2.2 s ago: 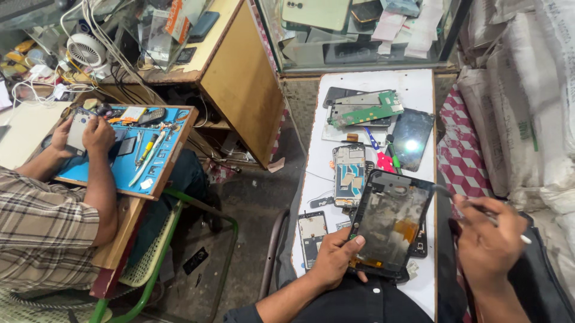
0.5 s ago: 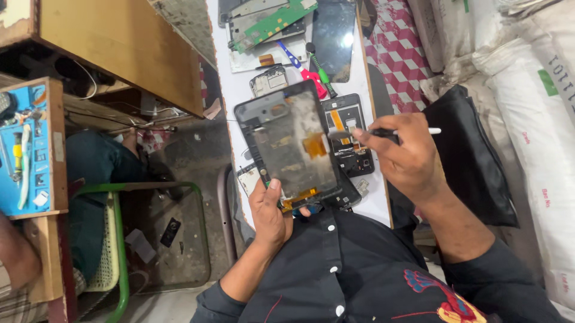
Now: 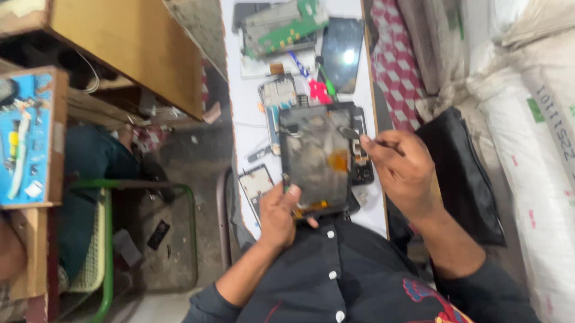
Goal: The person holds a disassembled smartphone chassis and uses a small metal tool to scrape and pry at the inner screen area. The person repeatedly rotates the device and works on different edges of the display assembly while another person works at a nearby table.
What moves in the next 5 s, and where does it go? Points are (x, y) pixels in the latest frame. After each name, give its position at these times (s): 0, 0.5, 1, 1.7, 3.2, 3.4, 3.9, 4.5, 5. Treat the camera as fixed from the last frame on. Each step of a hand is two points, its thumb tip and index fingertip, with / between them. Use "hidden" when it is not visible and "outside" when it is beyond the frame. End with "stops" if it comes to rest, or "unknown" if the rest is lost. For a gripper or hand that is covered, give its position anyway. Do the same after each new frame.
black device chassis with orange ribbon cables: (316, 159) (304, 150) (306, 155) (306, 160) (320, 165) (312, 156) (333, 173) (293, 144) (281, 141)
black-handled metal pry tool: (377, 144) (368, 159) (364, 166) (359, 165) (377, 152) (374, 165) (395, 149) (364, 157) (354, 161)
left hand: (294, 187)/(305, 178) (289, 185)/(303, 177) (287, 187)/(299, 174) (287, 189)/(296, 175) (298, 194)/(307, 178) (298, 190)/(307, 179) (308, 198)/(315, 194) (288, 181)/(296, 166) (278, 176)/(288, 162)
right hand: (370, 152)/(362, 140) (355, 162)/(353, 148) (351, 169)/(351, 155) (349, 171)/(346, 157) (362, 157)/(363, 145) (363, 156)/(365, 151) (377, 147)/(378, 142) (355, 159)/(348, 146) (345, 165)/(339, 154)

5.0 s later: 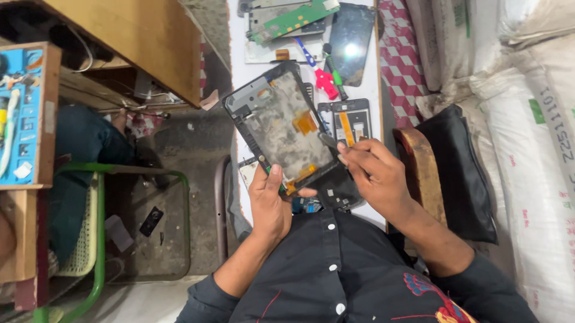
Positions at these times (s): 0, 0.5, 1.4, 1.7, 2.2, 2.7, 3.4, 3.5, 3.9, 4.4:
black device chassis with orange ribbon cables: (280, 130) (256, 116) (269, 129) (272, 130) (270, 129) (275, 144) (286, 156) (287, 158) (290, 159) (295, 160)
black-handled metal pry tool: (354, 154) (353, 152) (356, 161) (366, 143) (341, 166) (351, 157) (381, 140) (380, 139) (383, 140) (400, 136)
left hand: (276, 165)/(286, 152) (260, 158)/(267, 139) (278, 163)/(284, 144) (280, 163)/(289, 145) (279, 162)/(284, 143) (290, 167)/(304, 161) (302, 178)/(307, 171) (301, 180)/(307, 176) (302, 183)/(308, 179) (308, 185)/(312, 179)
right hand: (345, 158)/(339, 147) (343, 161)/(337, 148) (350, 167)/(337, 157) (351, 157)/(344, 149) (344, 171)/(329, 164) (347, 162)/(342, 155) (367, 142)/(367, 135) (368, 144)/(365, 135) (381, 147)/(370, 134) (388, 143)/(370, 131)

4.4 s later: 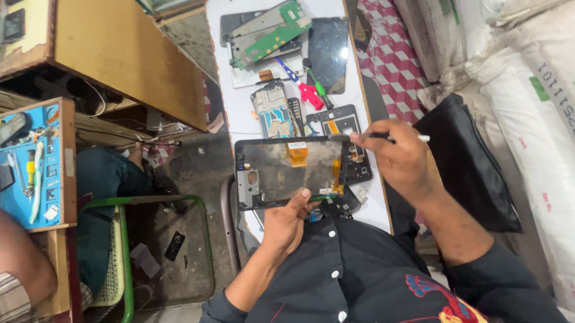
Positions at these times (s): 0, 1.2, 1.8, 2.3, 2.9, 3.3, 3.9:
black device chassis with orange ribbon cables: (291, 171) (302, 171) (306, 174) (299, 168) (287, 173) (290, 177) (295, 177)
black-handled metal pry tool: (379, 136) (374, 152) (375, 154) (379, 146) (383, 143) (380, 145) (371, 148)
right hand: (371, 145)/(350, 136) (366, 159)/(344, 147) (366, 158)/(345, 149) (370, 154)/(348, 143) (372, 152)/(350, 139) (370, 151)/(348, 140) (367, 154)/(346, 142)

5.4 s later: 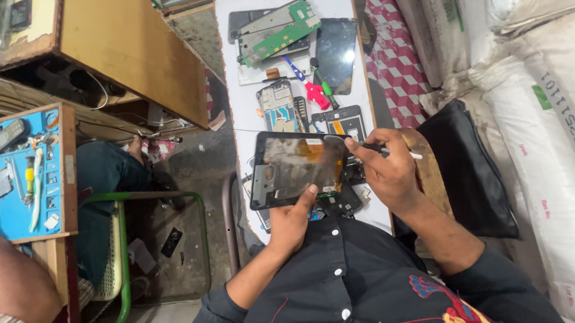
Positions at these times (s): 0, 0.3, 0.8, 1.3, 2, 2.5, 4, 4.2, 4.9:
black device chassis with orange ribbon cables: (298, 170) (313, 169) (309, 169) (308, 174) (274, 176) (279, 177) (304, 177) (293, 176) (293, 174)
black-handled metal pry tool: (373, 147) (369, 147) (370, 148) (361, 150) (382, 139) (383, 137) (372, 149) (384, 145) (377, 145)
left hand: (317, 189)/(314, 180) (324, 193)/(323, 182) (324, 194)/(323, 184) (319, 198)/(316, 188) (297, 198)/(288, 186) (299, 198)/(296, 190) (315, 201)/(315, 195) (312, 200)/(313, 194) (311, 199)/(309, 192)
right hand: (363, 152)/(345, 138) (365, 153)/(345, 138) (358, 153)/(342, 139) (357, 156)/(339, 142) (374, 146)/(355, 134) (370, 146)/(355, 135) (375, 154)/(351, 143) stops

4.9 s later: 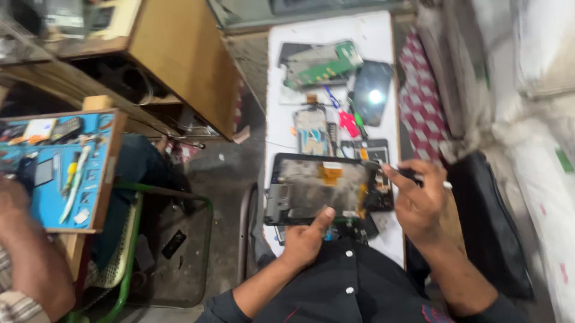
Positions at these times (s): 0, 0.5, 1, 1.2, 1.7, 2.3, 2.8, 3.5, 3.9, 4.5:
black device chassis with orange ribbon cables: (320, 189) (320, 198) (320, 198) (315, 197) (314, 196) (325, 198) (316, 196) (328, 198) (315, 195) (324, 197)
black-handled metal pry tool: (408, 174) (399, 175) (401, 175) (407, 175) (398, 174) (398, 177) (399, 174) (398, 176) (401, 177) (396, 178)
right hand: (404, 186)/(386, 169) (398, 184)/(380, 168) (395, 185)/(380, 170) (398, 183)/(383, 168) (397, 184)/(379, 169) stops

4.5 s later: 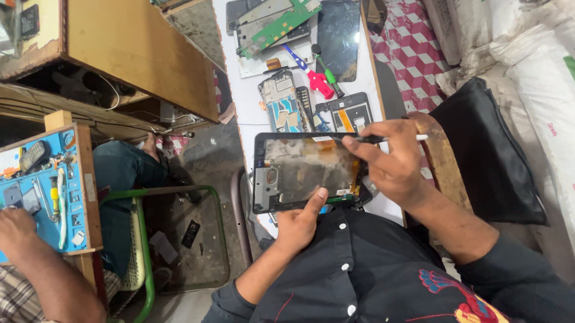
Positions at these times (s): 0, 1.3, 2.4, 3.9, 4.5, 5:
black device chassis with orange ribbon cables: (308, 172) (289, 174) (284, 173) (276, 164) stops
black-handled metal pry tool: (373, 139) (389, 131) (392, 130) (376, 135) (378, 133) (395, 114)
left hand: (319, 193)/(314, 183) (310, 194)/(307, 186) (310, 193)/(306, 187) (292, 181)/(284, 168) stops
right hand: (374, 147)/(350, 136) (378, 140)/(357, 131) (382, 138)/(360, 128) (373, 147)/(347, 144) (371, 138)/(351, 138) (383, 124)/(369, 116)

